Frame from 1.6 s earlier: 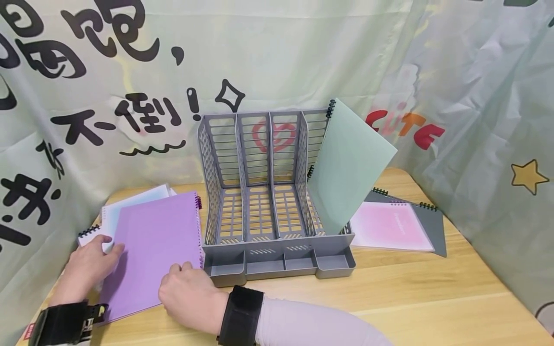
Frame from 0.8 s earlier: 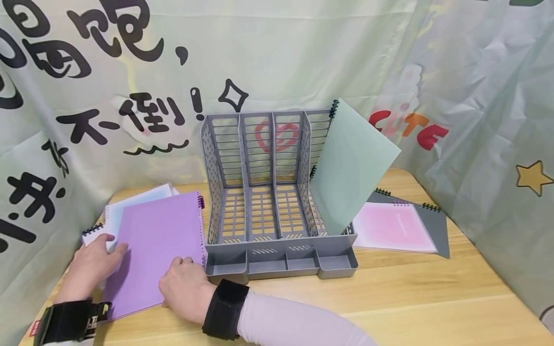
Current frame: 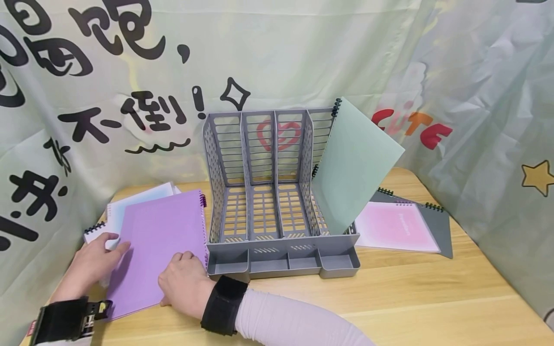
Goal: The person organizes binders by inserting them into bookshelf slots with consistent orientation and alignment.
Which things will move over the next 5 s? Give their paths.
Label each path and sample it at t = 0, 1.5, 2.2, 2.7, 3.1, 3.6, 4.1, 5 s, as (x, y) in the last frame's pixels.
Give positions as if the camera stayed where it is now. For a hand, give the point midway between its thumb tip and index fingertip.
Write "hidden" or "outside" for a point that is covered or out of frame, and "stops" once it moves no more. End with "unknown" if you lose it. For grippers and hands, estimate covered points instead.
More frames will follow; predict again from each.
purple spiral notebook: (159, 248) (158, 246) (153, 250) (150, 249) (145, 245) (144, 241) (146, 235) (160, 224)
left hand: (123, 239) (119, 246) (115, 253) (109, 250) (105, 242) (107, 230) (116, 227) (126, 222)
right hand: (171, 298) (170, 294) (167, 291) (161, 287) (143, 290) (129, 291) (122, 290) (136, 273)

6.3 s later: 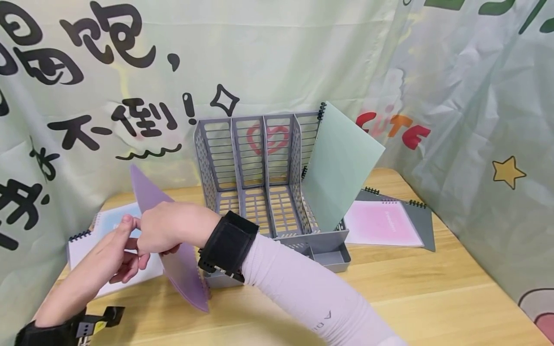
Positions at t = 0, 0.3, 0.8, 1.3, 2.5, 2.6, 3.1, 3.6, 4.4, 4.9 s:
purple spiral notebook: (171, 257) (179, 257) (186, 255) (188, 253) (159, 225) (159, 221) (156, 209) (158, 196) (161, 170) (169, 155)
left hand: (143, 227) (142, 227) (141, 229) (139, 230) (132, 229) (131, 229) (132, 229) (134, 230) (142, 232) (155, 234)
right hand: (152, 252) (162, 240) (174, 235) (180, 234) (181, 230) (183, 230) (189, 225) (196, 220) (206, 204) (219, 198)

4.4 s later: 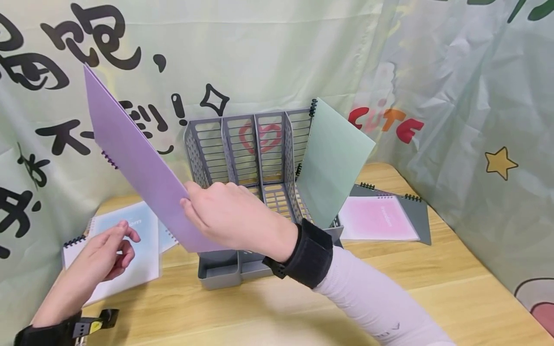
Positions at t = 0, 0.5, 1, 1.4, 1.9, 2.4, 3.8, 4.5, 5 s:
purple spiral notebook: (145, 173) (153, 158) (159, 142) (167, 132) (174, 126) (188, 120) (216, 117) (233, 115) (248, 115)
left hand: (133, 235) (147, 237) (168, 231) (182, 225) (198, 214) (209, 210) (204, 200) (204, 200) unknown
right hand: (194, 206) (206, 200) (215, 193) (224, 190) (232, 186) (244, 184) (269, 180) (284, 181) (293, 180)

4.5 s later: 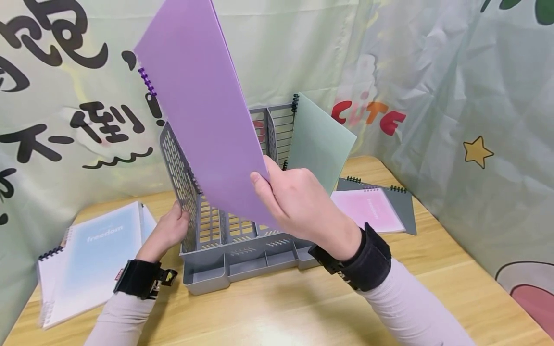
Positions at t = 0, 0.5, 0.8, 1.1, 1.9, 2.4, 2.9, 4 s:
purple spiral notebook: (203, 113) (220, 113) (225, 113) (236, 112) (263, 108) (281, 107) (295, 105) (328, 110)
right hand: (262, 181) (272, 180) (277, 180) (284, 182) (304, 173) (317, 170) (331, 168) (358, 170)

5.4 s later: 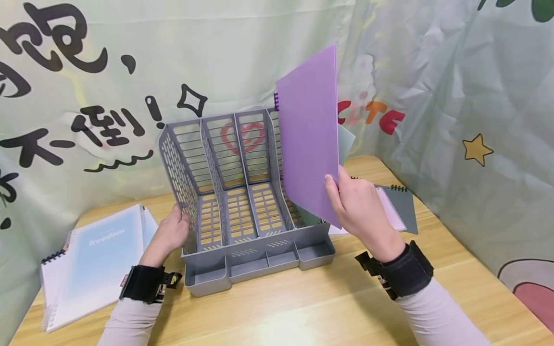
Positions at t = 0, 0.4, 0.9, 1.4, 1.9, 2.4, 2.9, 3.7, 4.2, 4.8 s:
purple spiral notebook: (308, 136) (309, 142) (312, 145) (309, 149) (304, 151) (301, 152) (300, 151) (300, 141) (301, 147) (298, 156)
right hand: (338, 183) (338, 189) (336, 192) (332, 192) (325, 179) (326, 147) (327, 127) (329, 134) (326, 150) (320, 165)

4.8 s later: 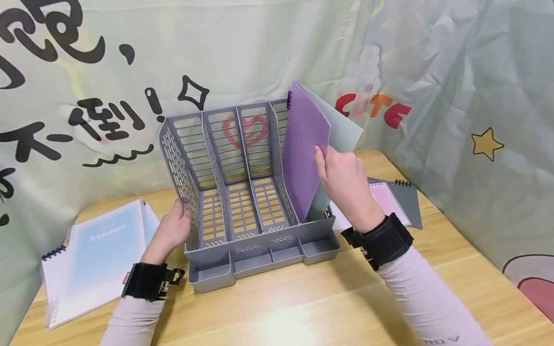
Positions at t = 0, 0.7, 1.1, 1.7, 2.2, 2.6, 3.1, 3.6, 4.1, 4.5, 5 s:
purple spiral notebook: (304, 151) (305, 154) (308, 154) (313, 155) (319, 154) stops
right hand: (327, 160) (327, 166) (330, 171) (339, 180) (348, 183) (348, 180) (345, 179) (344, 181) (340, 184) (338, 189) (323, 196)

